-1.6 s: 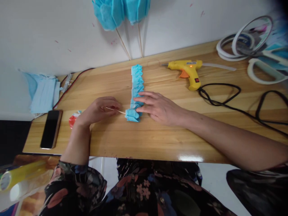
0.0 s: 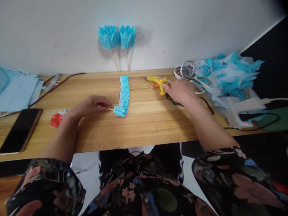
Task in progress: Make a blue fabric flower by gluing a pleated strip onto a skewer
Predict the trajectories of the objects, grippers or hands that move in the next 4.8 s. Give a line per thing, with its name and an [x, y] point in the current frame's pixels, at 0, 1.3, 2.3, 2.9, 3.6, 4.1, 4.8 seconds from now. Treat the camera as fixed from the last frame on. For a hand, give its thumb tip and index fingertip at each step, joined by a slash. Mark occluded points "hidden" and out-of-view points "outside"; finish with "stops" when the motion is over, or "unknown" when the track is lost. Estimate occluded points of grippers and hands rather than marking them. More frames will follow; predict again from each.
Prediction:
yellow hot glue gun with glue stick: [159, 82] [140, 94] [140, 95] [140, 94] [141, 95] [145, 93] [146, 89]
left hand: [110, 109]/[109, 108] [106, 108]/[106, 108] [105, 108]/[103, 108] [105, 108]/[103, 109] [105, 108]/[102, 109] [105, 108]/[102, 109] [105, 111]/[103, 111]
right hand: [162, 85]/[168, 89] [139, 97]/[139, 106] [138, 99]/[145, 107] [138, 100]/[145, 105] [137, 101]/[144, 104] [143, 98]/[142, 104] [144, 90]/[144, 99]

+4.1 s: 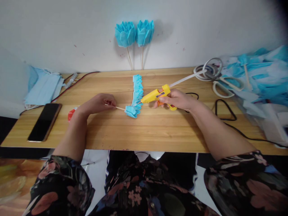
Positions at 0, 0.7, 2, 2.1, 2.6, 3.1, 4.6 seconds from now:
right hand: [157, 100]/[155, 106] [159, 91]/[157, 100] [152, 99]/[160, 106] [152, 99]/[160, 106] [152, 99]/[161, 105] [154, 99]/[162, 104] [153, 101]/[163, 107]

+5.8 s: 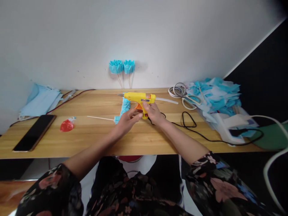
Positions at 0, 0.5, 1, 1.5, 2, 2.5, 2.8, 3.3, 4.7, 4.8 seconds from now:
yellow hot glue gun with glue stick: [141, 100] [134, 98] [128, 98] [130, 99] [127, 97] [130, 99] [131, 98] [133, 98] [139, 95] [142, 91]
left hand: [144, 115]/[144, 113] [138, 106]/[136, 102] [133, 104]/[130, 102] [135, 105]/[130, 104] [132, 104]/[128, 106] [135, 105]/[131, 104] [136, 105]/[132, 104] [136, 105]/[132, 106] [132, 108]/[135, 106] [126, 113]/[128, 112]
right hand: [141, 101]/[132, 104] [141, 102]/[133, 99] [146, 96]/[146, 95] [147, 94]/[148, 100] [147, 94]/[148, 94] [150, 91]/[150, 98] [142, 103]/[136, 102] [146, 97]/[147, 97] [135, 104]/[136, 104] [139, 100]/[138, 97]

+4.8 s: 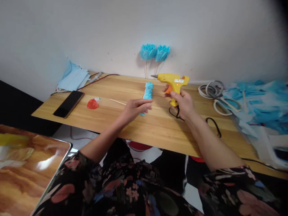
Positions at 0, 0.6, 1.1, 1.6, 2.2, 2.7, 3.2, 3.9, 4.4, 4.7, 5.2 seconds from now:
yellow hot glue gun with glue stick: [175, 82] [171, 93] [165, 97] [164, 98] [165, 97] [166, 98] [167, 99] [165, 96] stops
wooden skewer with blue pleated strip: [143, 110] [143, 110] [140, 99] [140, 101] stops
left hand: [152, 103]/[153, 103] [133, 99]/[133, 100] [131, 107]/[129, 105] [130, 106]/[129, 105] [130, 105]/[127, 106] stops
right hand: [168, 91]/[166, 89] [169, 102]/[167, 99] [164, 102]/[163, 105] [163, 103]/[162, 105] [164, 102]/[164, 105] [165, 104]/[165, 106] [167, 105]/[164, 104] [164, 101]/[162, 102] [163, 102]/[163, 104] [164, 102]/[164, 104] [166, 103]/[166, 105]

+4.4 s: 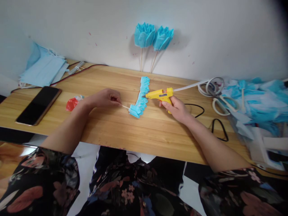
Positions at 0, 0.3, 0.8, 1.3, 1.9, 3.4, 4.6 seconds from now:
yellow hot glue gun with glue stick: [162, 95] [163, 94] [165, 96] [164, 97] [164, 98] [162, 98] [169, 92]
right hand: [161, 102]/[160, 104] [162, 102]/[161, 104] [164, 103]/[163, 105] [163, 106]/[163, 104] [164, 105]/[164, 105] [161, 105]/[161, 106] [168, 96]/[166, 100]

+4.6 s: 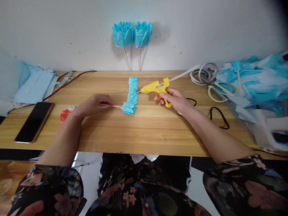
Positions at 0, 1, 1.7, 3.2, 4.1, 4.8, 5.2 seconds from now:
left hand: [113, 106]/[112, 108] [111, 104]/[110, 107] [114, 102]/[114, 99] [57, 118]/[59, 119] [52, 107]/[54, 110] [38, 114]/[49, 108] [85, 116]/[72, 102]

